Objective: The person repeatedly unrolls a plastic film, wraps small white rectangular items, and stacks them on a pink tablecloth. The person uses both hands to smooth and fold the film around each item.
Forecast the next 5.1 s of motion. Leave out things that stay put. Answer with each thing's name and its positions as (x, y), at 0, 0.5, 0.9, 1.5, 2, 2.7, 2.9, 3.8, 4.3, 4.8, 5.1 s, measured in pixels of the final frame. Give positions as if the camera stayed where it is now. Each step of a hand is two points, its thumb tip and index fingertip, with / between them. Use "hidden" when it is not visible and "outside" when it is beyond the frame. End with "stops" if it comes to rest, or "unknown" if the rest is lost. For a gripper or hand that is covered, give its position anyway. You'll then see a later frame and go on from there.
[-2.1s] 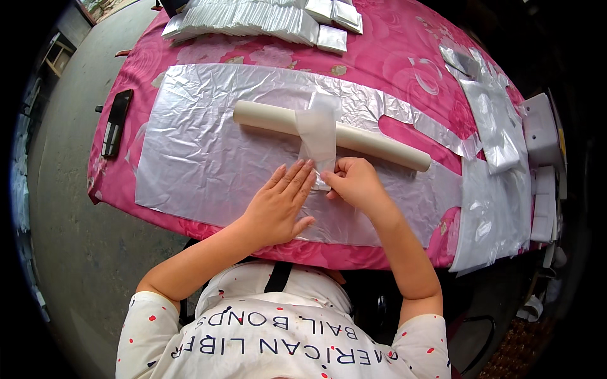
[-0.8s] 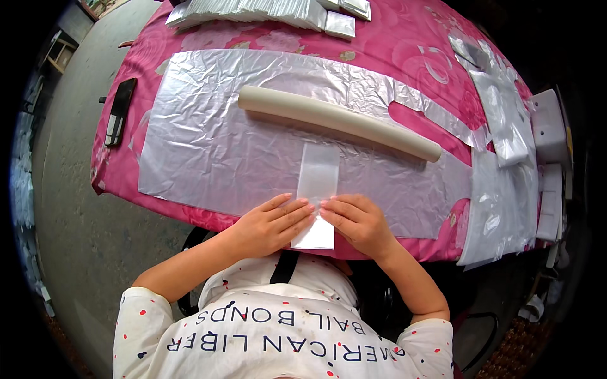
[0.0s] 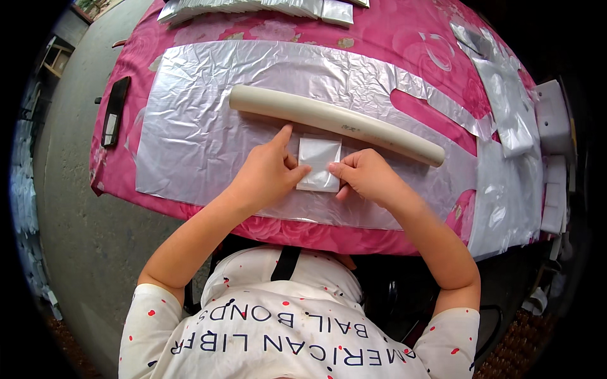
white plastic pipe: (341, 120) (341, 120) (341, 120) (341, 120) (341, 120) (341, 120) (341, 120) (364, 172) (366, 171) (372, 163) (370, 170)
folded translucent plastic bag: (319, 165) (325, 164) (327, 164) (248, 214) (247, 211) (339, 13) stops
translucent plastic bag with handles: (270, 135) (270, 135) (270, 135) (270, 135) (270, 135) (270, 135) (270, 135) (270, 135) (332, 134) (319, 141) (301, 140)
left hand: (304, 167)/(289, 127) (340, 202)/(328, 141) (347, 205)/(328, 136) (239, 246)/(246, 241) (237, 226)/(237, 204) (247, 209)/(255, 186) (254, 209)/(262, 185) (369, 192)/(368, 177) (370, 188)/(379, 176) (343, 178)/(346, 175) (201, 138)/(203, 141)
right hand: (329, 165)/(337, 185) (330, 161)/(339, 180) (346, 181)/(355, 169) (240, 245)/(235, 196) (268, 206)/(269, 198) (345, 18)/(359, 21) (358, 23)/(369, 22) (469, 189)/(477, 176) (493, 201)/(496, 203) (336, 254)/(343, 239) (357, 248)/(380, 233)

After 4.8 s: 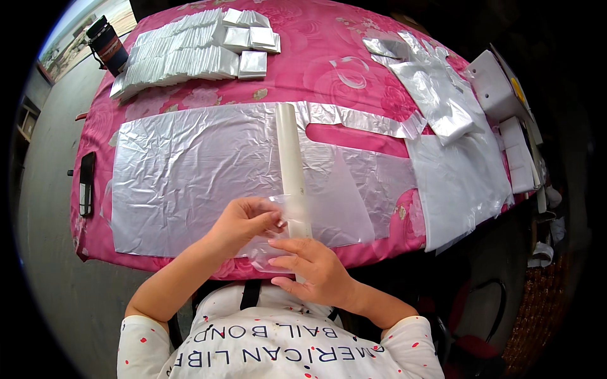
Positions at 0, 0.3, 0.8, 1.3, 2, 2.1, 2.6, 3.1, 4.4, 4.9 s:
white plastic pipe: (295, 194) (294, 201) (297, 201) (294, 200) (293, 199) (293, 199) (293, 199) (293, 199) (125, 206) (128, 207)
translucent plastic bag with handles: (261, 185) (251, 187) (242, 180) (249, 183) (251, 178) (249, 176) (232, 170) (213, 175) (157, 177) (174, 167)
left hand: (272, 213)/(277, 210) (158, 203)/(160, 206) (257, 210)/(260, 179) (280, 207)/(278, 175) (280, 208)/(278, 176) unknown
right hand: (279, 277)/(281, 263) (302, 269)/(321, 252) (295, 277)/(308, 269) (294, 223)/(310, 230) (409, 101)/(403, 92) (436, 100)/(429, 90) (149, 149)/(149, 139) (187, 228)/(171, 194) (128, 220)/(117, 200) (117, 190)/(131, 165)

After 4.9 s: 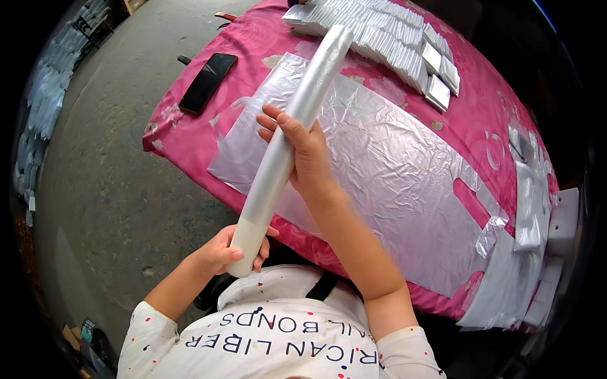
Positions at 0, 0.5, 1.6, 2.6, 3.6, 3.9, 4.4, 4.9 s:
white plastic pipe: (287, 144) (358, 178) (330, 233) (360, 280) (392, 230) (457, 206) (397, 222) (427, 159)
translucent plastic bag with handles: (298, 121) (366, 161) (348, 218) (396, 197) (389, 192) (385, 200) (380, 202) (378, 213)
left hand: (240, 255)/(272, 234) (304, 256)/(322, 242) (285, 267)/(295, 264) (288, 264)/(303, 242) (342, 290)/(369, 256) (340, 290)/(371, 261) (344, 280)/(370, 271) (337, 279)/(361, 274)
right hand: (279, 117)/(296, 100) (365, 139)/(365, 132) (403, 175)/(398, 178) (460, 162)/(456, 162) (385, 238)/(391, 210) (446, 216)/(459, 195) (392, 232)/(393, 208) (408, 209)/(402, 185)

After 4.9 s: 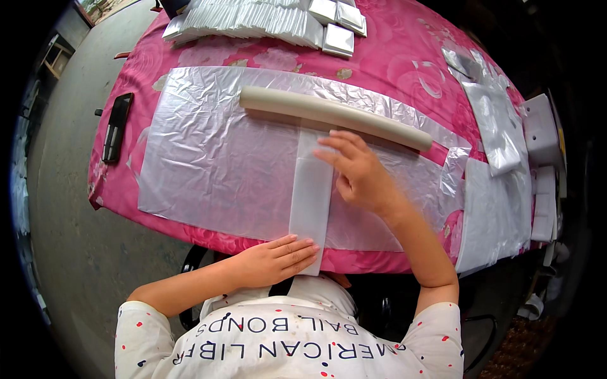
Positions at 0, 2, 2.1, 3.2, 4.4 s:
white plastic pipe: (340, 115) (357, 125) (359, 121) (363, 116) (363, 116)
translucent plastic bag with handles: (311, 189) (316, 164) (316, 162) (320, 191) (316, 184)
left hand: (292, 270)/(314, 258) (303, 219)/(314, 185) (303, 218)/(314, 185) (303, 238)/(319, 224) (299, 192)/(298, 148)
right hand: (339, 175)/(318, 153) (368, 154)/(365, 131) (363, 161)/(357, 140) (337, 215)/(329, 203) (329, 190)/(332, 199)

